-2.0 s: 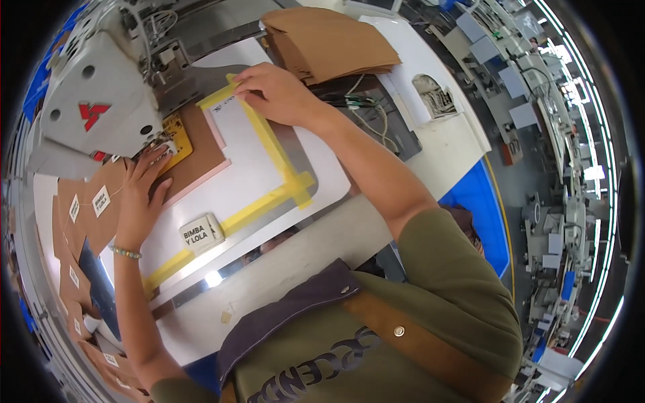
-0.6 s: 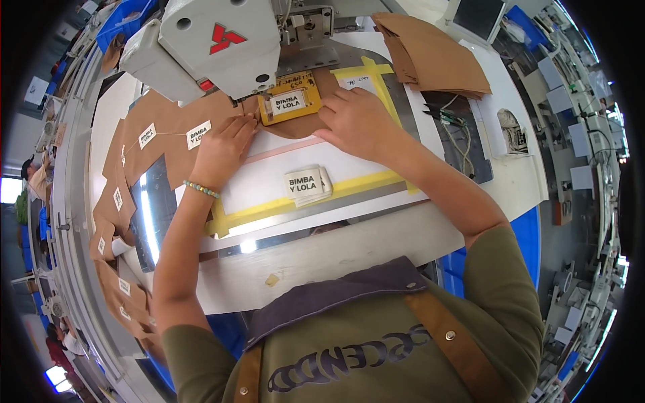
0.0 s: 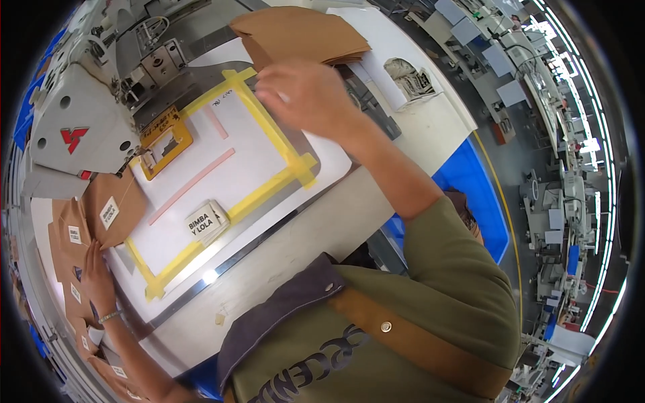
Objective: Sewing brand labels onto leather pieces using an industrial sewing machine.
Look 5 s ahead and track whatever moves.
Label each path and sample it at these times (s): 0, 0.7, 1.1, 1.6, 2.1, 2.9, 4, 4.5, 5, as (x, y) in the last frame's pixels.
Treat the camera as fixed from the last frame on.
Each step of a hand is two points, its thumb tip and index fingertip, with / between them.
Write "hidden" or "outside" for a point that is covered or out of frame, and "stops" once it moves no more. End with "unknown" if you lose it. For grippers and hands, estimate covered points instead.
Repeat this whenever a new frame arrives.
left hand: (98, 260)/(95, 243) (127, 225)/(131, 203) (131, 225)/(133, 208) stops
right hand: (263, 96)/(263, 90) (417, 83)/(423, 82) (426, 83)/(435, 69) (416, 82)/(430, 82) (410, 86)/(420, 87) (420, 80)/(434, 73) (415, 84)/(421, 81) (417, 85)/(423, 78) (410, 84)/(416, 80)

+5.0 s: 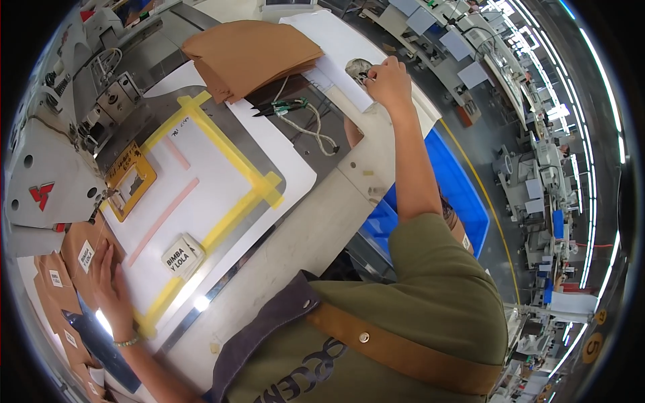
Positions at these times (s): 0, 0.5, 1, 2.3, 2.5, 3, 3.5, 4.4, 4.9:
bunch of white brand labels: (364, 76) (361, 79) (363, 77) (182, 258) (183, 260) (185, 249) stops
left hand: (113, 268)/(109, 246) (113, 268)/(108, 247) (114, 267)/(109, 246) (188, 281)/(159, 244) (198, 277)/(162, 234) (198, 274)/(166, 244) (200, 273)/(154, 227) (195, 273)/(154, 236) (193, 271)/(155, 235)
right hand: (365, 83)/(371, 79) (364, 90)/(366, 77) (368, 88)/(366, 82) (217, 263)/(184, 239) (210, 258)/(183, 256) (196, 236)/(180, 228) (210, 255)/(204, 241) (207, 257)/(198, 248) (205, 256)/(189, 242)

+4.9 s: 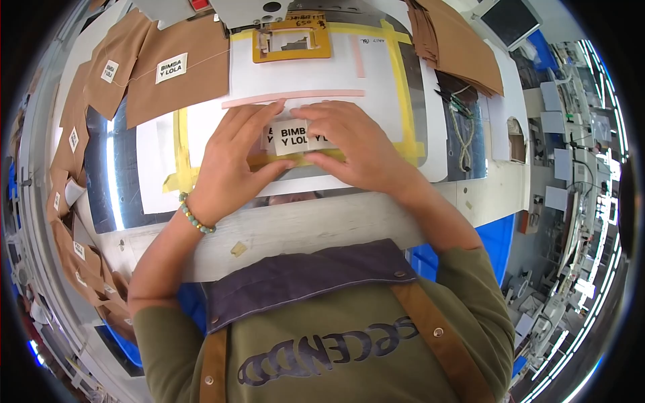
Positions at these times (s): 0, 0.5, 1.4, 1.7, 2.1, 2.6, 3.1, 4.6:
brown leather piece: (176, 70) (176, 70) (173, 55) (173, 55) (170, 64) stops
brown leather piece: (113, 70) (113, 70) (113, 70) (100, 74) (103, 81) (92, 91) (97, 91) (97, 91)
brown leather piece: (463, 46) (463, 46) (456, 32) (453, 28) (455, 32) (445, 31) (379, 49) (293, 55)
left hand: (283, 164)/(285, 103) (265, 150)/(263, 99) (170, 70)/(142, 56) (153, 60)/(138, 54) (111, 83)/(101, 80) (123, 69)/(109, 69) (327, 99)/(336, 84) (226, 126)/(232, 89)
right hand: (310, 160)/(313, 137) (429, 68)/(432, 45) (456, 66)/(458, 56) (463, 67)/(459, 57) (466, 69)/(462, 60) (432, 55)/(429, 46) (352, 105)/(344, 96) (351, 123)/(349, 84)

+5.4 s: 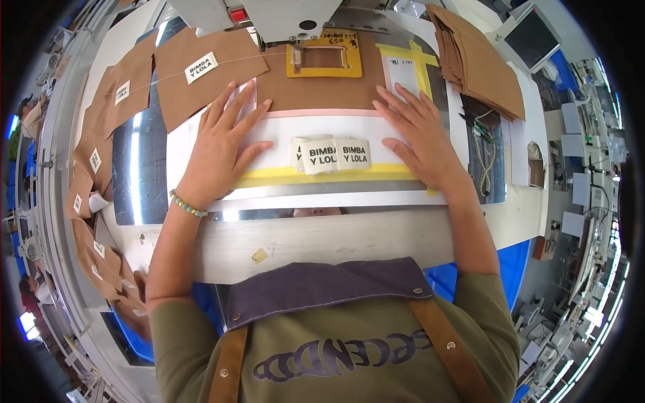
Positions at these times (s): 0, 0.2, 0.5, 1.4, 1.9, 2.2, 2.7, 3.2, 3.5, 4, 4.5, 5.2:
bunch of white brand labels: (333, 155) (333, 155) (333, 155) (331, 149) (329, 140) stops
white BIMBA Y LOLA label: (354, 154) (354, 154) (354, 154) (364, 146) (337, 115) (329, 81) (320, 62) (322, 60) (320, 60) (321, 63) (323, 54) (325, 46)
left hand: (264, 143)/(267, 100) (263, 140)/(264, 103) (258, 139)/(260, 103) (297, 149)/(310, 115) (323, 117)/(326, 111) (301, 101)/(305, 82) (291, 96)/(303, 72) (297, 96)/(304, 67) (288, 97)/(300, 69) (272, 92)/(279, 63) (271, 92)/(281, 60) (267, 91)/(275, 64)
right hand: (382, 141)/(379, 104) (381, 142)/(377, 104) (381, 141)/(377, 102) (363, 159)/(364, 137) (346, 117)/(341, 96) (338, 74)/(334, 71) (325, 53)/(323, 51) (353, 71)/(340, 68) (340, 75)/(323, 69) (342, 74)/(311, 71) (335, 68)/(311, 65) (360, 59)/(342, 50)

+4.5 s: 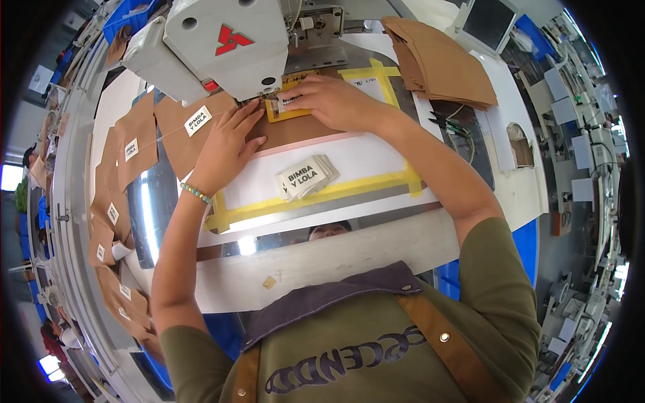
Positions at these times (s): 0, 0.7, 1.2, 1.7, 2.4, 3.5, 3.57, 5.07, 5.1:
brown leather piece: (298, 113) (298, 113) (298, 113) (298, 113) (298, 113) (272, 100) (273, 100) (194, 136) (194, 137)
white BIMBA Y LOLA label: (291, 101) (289, 96) (289, 96) (289, 96) (289, 96) (266, 101) (267, 100) (186, 138) (188, 138)
left hand: (258, 140)/(260, 110) (254, 139)/(256, 115) (265, 134)/(269, 108) (266, 135)/(272, 117) (266, 135)/(271, 117) (234, 133)/(232, 115) (236, 129)/(233, 116) (171, 166)/(176, 138) (182, 163)/(187, 137)
right hand: (309, 107)/(287, 109) (327, 95)/(310, 90) (367, 58)/(357, 53) (365, 60)/(355, 55) (364, 63)/(355, 59) (317, 131)/(307, 112) (315, 133)/(307, 112) (445, 89)/(441, 76) (447, 87)/(443, 74)

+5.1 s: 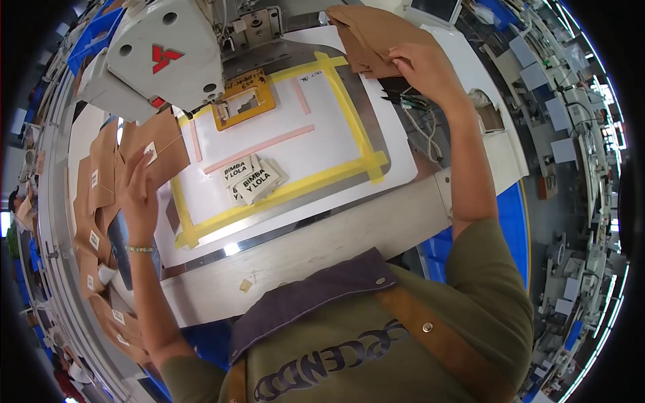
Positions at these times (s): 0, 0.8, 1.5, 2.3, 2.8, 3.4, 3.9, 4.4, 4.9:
brown leather piece: (383, 39) (327, 79) (237, 110) (246, 112) stops
left hand: (148, 180)/(150, 154) (273, 183)/(282, 150) (204, 162)/(211, 144) (220, 184)/(213, 148) (218, 185)/(213, 156) (220, 185)/(216, 158) (219, 184)/(214, 158) (250, 187)/(251, 157) (259, 177)/(258, 162)
right hand: (396, 62)/(391, 50) (306, 121)/(297, 118) (315, 123)/(306, 113) (308, 147)/(294, 111) (311, 145)/(294, 111) (313, 149)/(298, 122) (309, 149)/(296, 126) (281, 173)/(281, 164) (287, 168)/(288, 162)

